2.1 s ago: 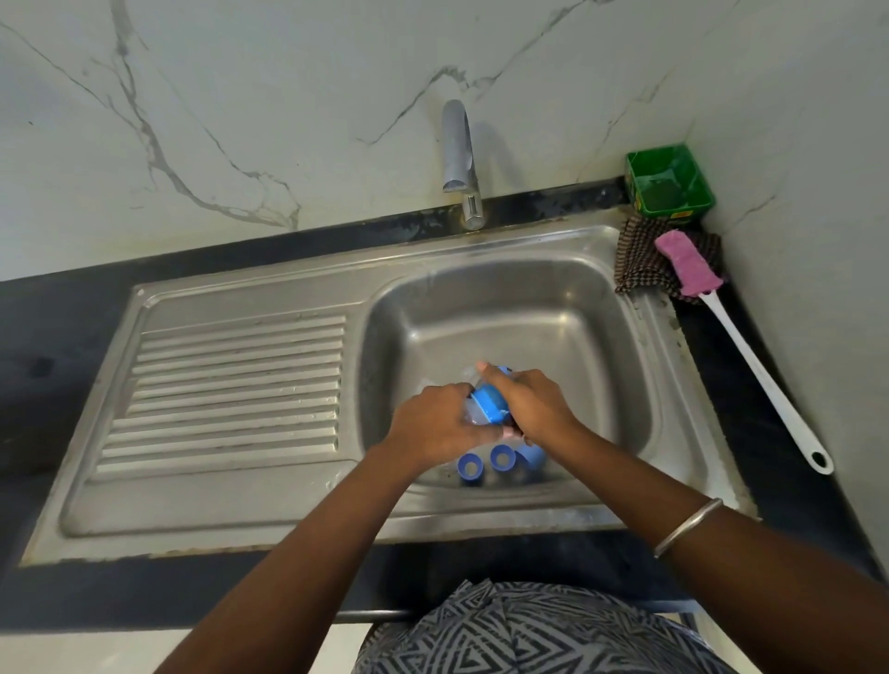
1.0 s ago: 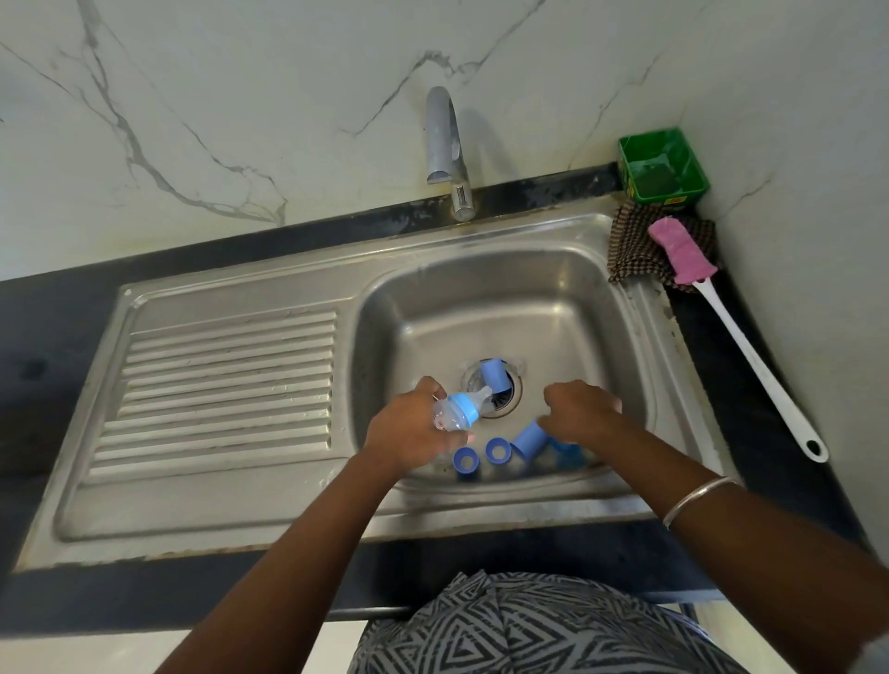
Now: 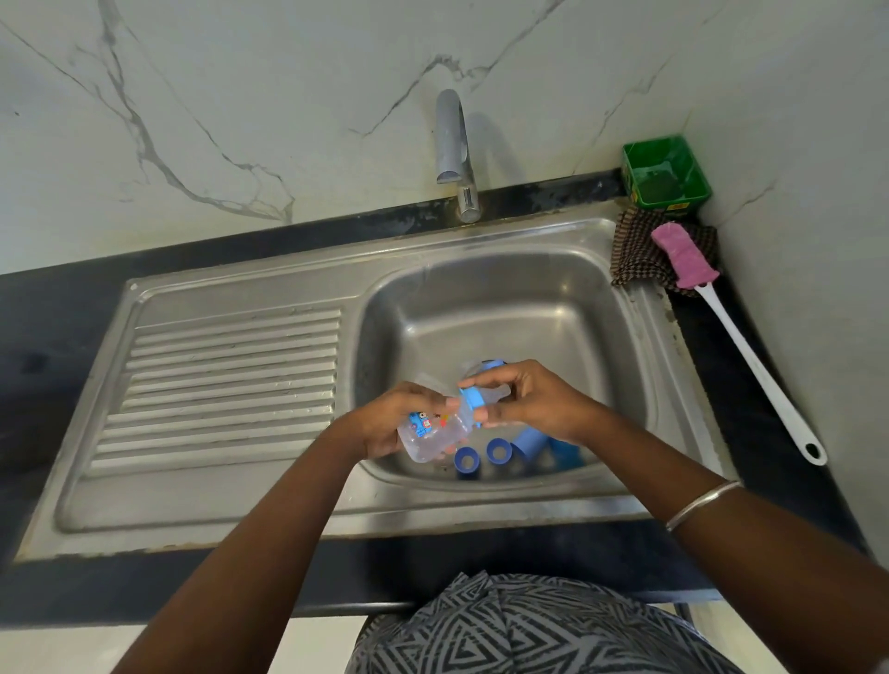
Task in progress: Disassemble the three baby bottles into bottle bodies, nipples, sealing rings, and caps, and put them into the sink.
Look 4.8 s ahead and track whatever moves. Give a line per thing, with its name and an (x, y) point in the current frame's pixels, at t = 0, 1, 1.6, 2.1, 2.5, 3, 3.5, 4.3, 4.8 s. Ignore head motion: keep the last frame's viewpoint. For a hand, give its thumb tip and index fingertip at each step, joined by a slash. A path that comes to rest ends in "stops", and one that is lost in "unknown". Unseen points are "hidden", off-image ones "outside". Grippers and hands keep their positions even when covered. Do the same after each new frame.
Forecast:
light blue sealing ring: (472, 404) (503, 414) (461, 408) (422, 408) (392, 411) (386, 418) (403, 422) (400, 424) (411, 423)
clear silicone nipple: (495, 395) (513, 432) (470, 411) (416, 416) (388, 422) (380, 429) (383, 432) (389, 435) (401, 429)
left hand: (462, 411)/(461, 424) (399, 429)/(412, 409) (461, 401)/(464, 399) (411, 405)/(421, 401) (386, 418)/(386, 412) (382, 422)/(381, 419) (394, 426)/(394, 421) (389, 433)/(388, 419) (397, 426)/(400, 415)
right hand: (473, 415)/(460, 387) (502, 427)/(496, 411) (465, 401)/(458, 392) (408, 407)/(411, 393) (397, 416)/(395, 402) (379, 422)/(393, 411) (398, 423)/(406, 418) (392, 430)/(406, 420) (407, 428)/(418, 419)

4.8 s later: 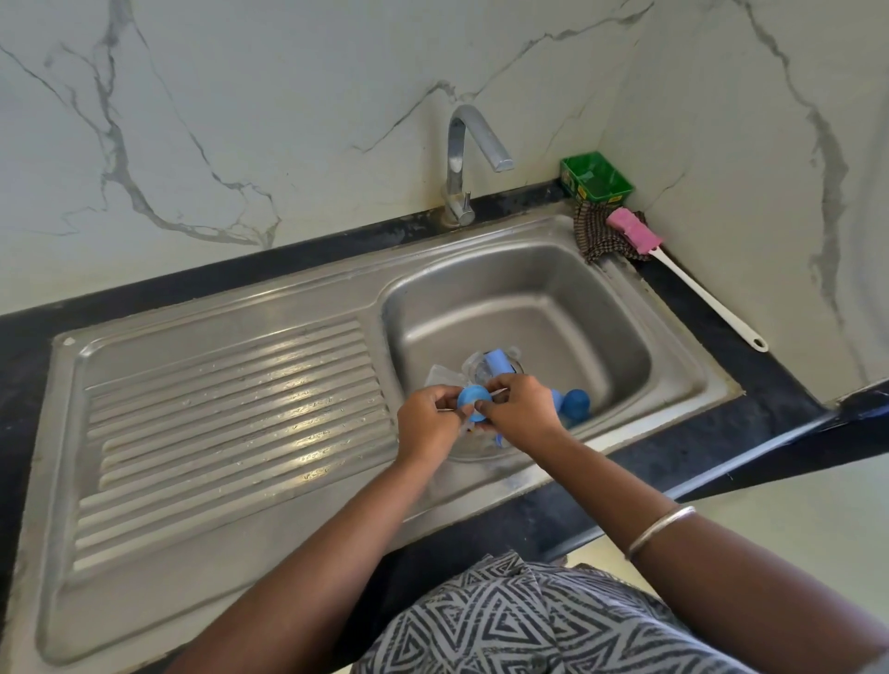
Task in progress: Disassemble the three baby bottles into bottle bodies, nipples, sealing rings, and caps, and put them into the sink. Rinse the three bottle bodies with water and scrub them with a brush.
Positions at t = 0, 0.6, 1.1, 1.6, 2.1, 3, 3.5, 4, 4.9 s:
light blue sealing ring: (474, 403) (539, 409) (526, 421) stops
plain clear baby bottle body: (476, 368) (476, 368) (476, 368) (470, 382) (485, 338) (480, 278) (482, 262) (484, 263) (489, 277)
left hand: (471, 404)/(469, 394) (469, 400)/(475, 398) (460, 395)/(460, 396) (466, 378)/(461, 375) (464, 351)/(472, 363) (482, 264)/(470, 255) (493, 265)/(481, 237) (496, 272)/(485, 242) (488, 267)/(486, 257)
right hand: (478, 404)/(484, 395) (548, 406)/(542, 393) (525, 385)/(515, 379) (475, 375)/(462, 358) (483, 331)/(486, 310) (482, 199)/(476, 194) unknown

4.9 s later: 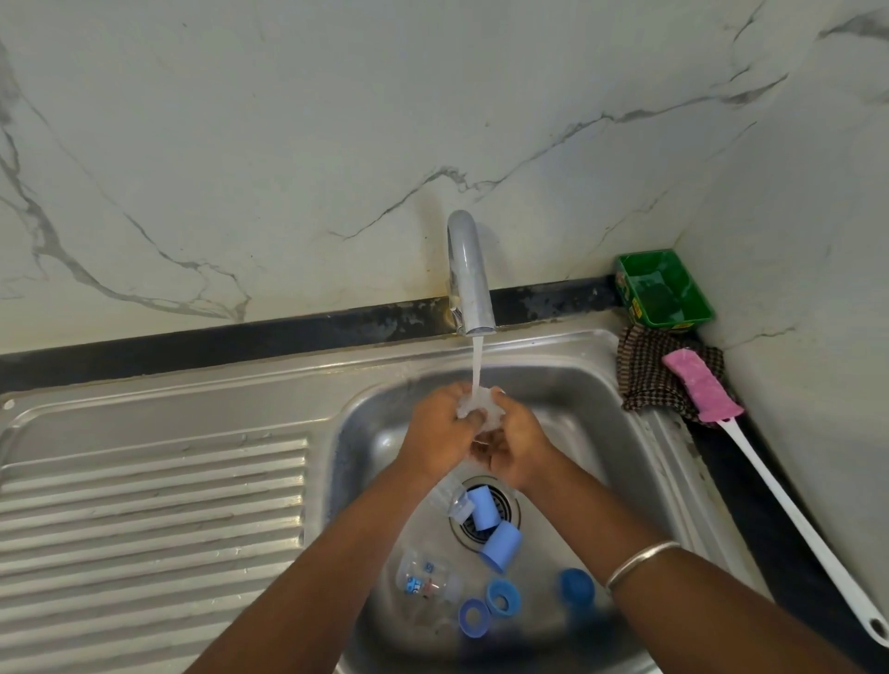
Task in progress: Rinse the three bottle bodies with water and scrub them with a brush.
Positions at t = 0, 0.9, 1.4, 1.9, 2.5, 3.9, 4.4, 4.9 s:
plain clear baby bottle body: (481, 413) (477, 420) (472, 412) (475, 433) (483, 512) (480, 531) (441, 551) (421, 542)
pink sponge brush with white handle: (702, 386) (702, 386) (702, 386) (702, 386) (702, 386) (480, 496) (449, 506) (452, 572)
left hand: (477, 405)/(480, 389) (432, 446)/(440, 421) (493, 437)/(472, 402) (471, 450)/(479, 393) (518, 486)/(486, 487) (458, 484)/(491, 488) (410, 499)/(452, 513) (386, 496)/(441, 509)
right hand: (490, 391)/(464, 407) (459, 435)/(475, 398) (504, 361)/(495, 339) (462, 316)/(469, 324) (564, 430)/(562, 442) (507, 535)/(481, 465) (478, 539)/(452, 472) (470, 588)/(449, 537)

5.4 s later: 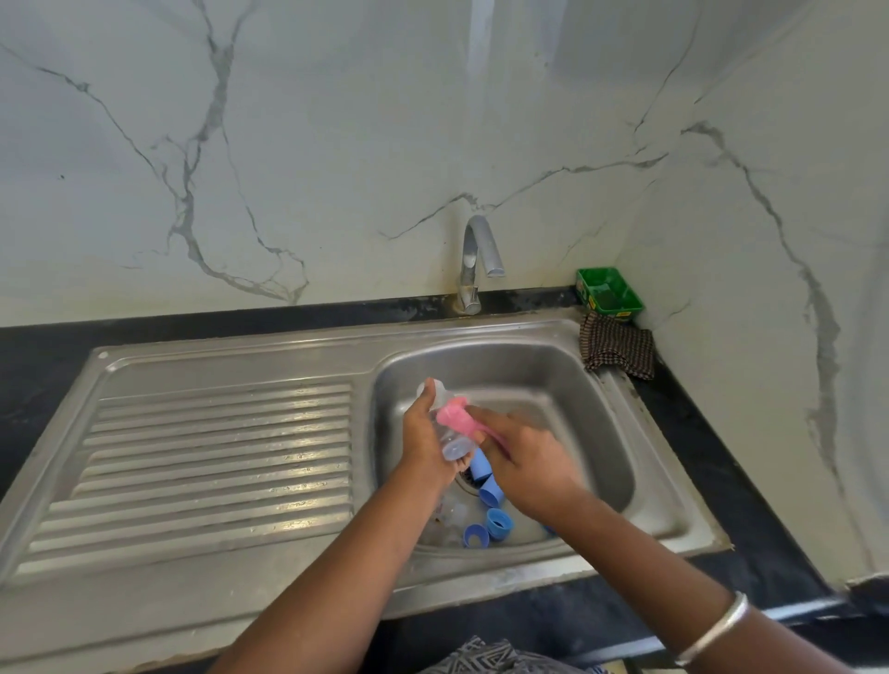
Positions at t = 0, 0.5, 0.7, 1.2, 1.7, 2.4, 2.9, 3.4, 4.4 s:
plain clear baby bottle body: (449, 422) (463, 437) (455, 432) (471, 443) (456, 428) (445, 417) (451, 425) (450, 434) (464, 471)
pink sponge brush with white handle: (463, 420) (476, 400) (467, 406) (479, 401) (477, 434) (479, 439) (477, 414) (469, 423) (488, 428)
left hand: (439, 381)/(468, 405) (452, 399)/(482, 417) (452, 389)/(477, 405) (447, 405)/(486, 413) (463, 395)/(483, 421) (454, 395)/(462, 406) (452, 386)/(472, 401) (426, 407)/(465, 412) (493, 448)/(474, 447)
right hand: (477, 430)/(464, 401) (488, 410)/(477, 387) (481, 419)/(468, 391) (496, 412)/(483, 381) (497, 449)/(484, 414) (491, 452)/(477, 432) (490, 418)/(473, 422) (477, 439)/(469, 399) (502, 440)/(485, 400)

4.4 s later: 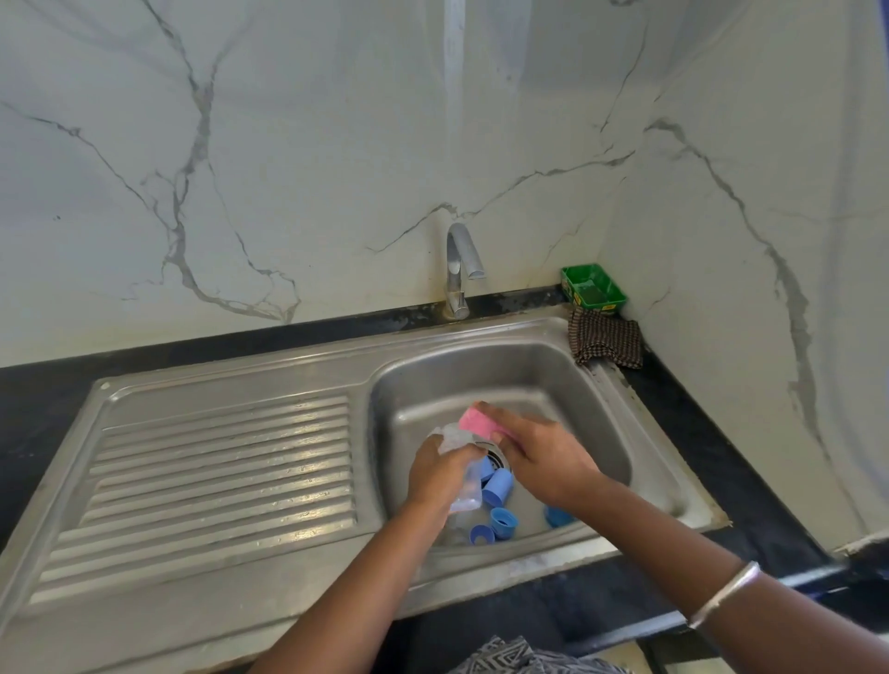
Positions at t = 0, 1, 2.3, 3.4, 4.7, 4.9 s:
plain clear baby bottle body: (461, 468) (462, 454) (451, 485) (442, 468) (439, 441) (455, 443)
pink sponge brush with white handle: (481, 424) (484, 411) (470, 433) (478, 436) (473, 433) (475, 442)
left hand: (487, 444)/(470, 445) (468, 427)/(489, 429) (479, 478)/(470, 441) (472, 486)/(451, 452) (468, 469)/(459, 426) (482, 470)/(476, 427)
right hand: (495, 435)/(476, 397) (500, 429)/(485, 398) (485, 439)/(461, 423) (496, 443)/(470, 440) (509, 428)/(515, 424) (509, 424)/(508, 425)

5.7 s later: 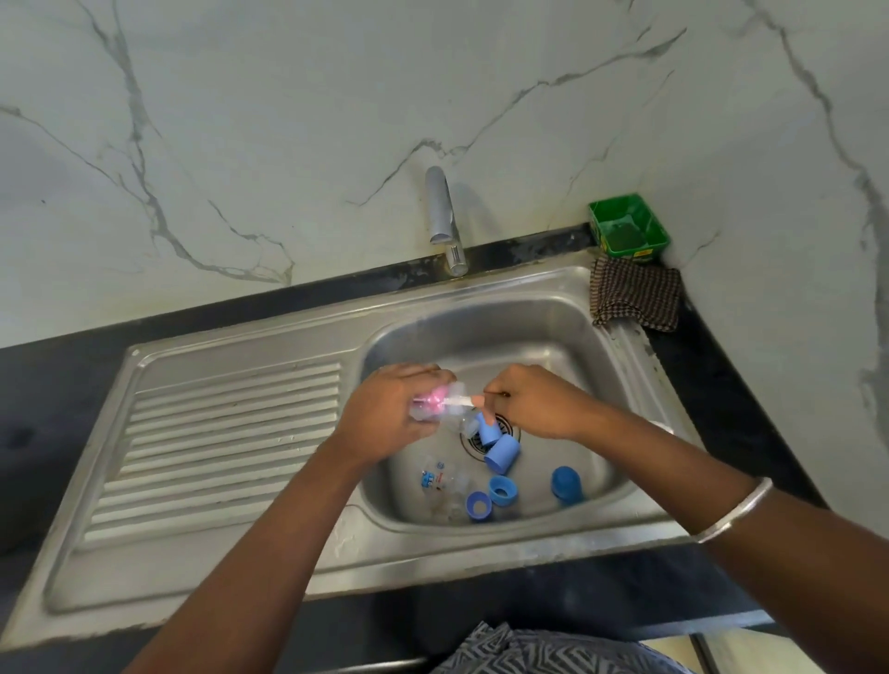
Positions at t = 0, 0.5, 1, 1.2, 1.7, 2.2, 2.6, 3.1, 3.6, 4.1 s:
plain clear baby bottle body: (431, 403) (436, 412) (420, 406) (432, 412) (409, 429) (415, 401) (424, 389) (423, 398) (458, 371) (478, 369)
pink sponge brush with white handle: (433, 402) (439, 415) (443, 407) (434, 414) (426, 416) (430, 398) (439, 386) (473, 394) (616, 294) (644, 290)
left hand: (440, 420)/(452, 379) (460, 445)/(454, 400) (419, 412)/(444, 386) (425, 422)/(455, 386) (428, 450)/(436, 411) (424, 422)/(446, 380) (425, 409)/(450, 366) (427, 430)/(442, 382) (482, 387)/(458, 357) (500, 369)/(478, 348)
right hand: (476, 395)/(491, 425) (518, 412)/(494, 409) (485, 398)/(499, 429) (464, 394)/(481, 420) (494, 398)/(480, 385) (481, 390)/(483, 409) (483, 387)/(488, 405) (538, 392)/(531, 384) (660, 340)/(656, 335) (677, 340)/(678, 334)

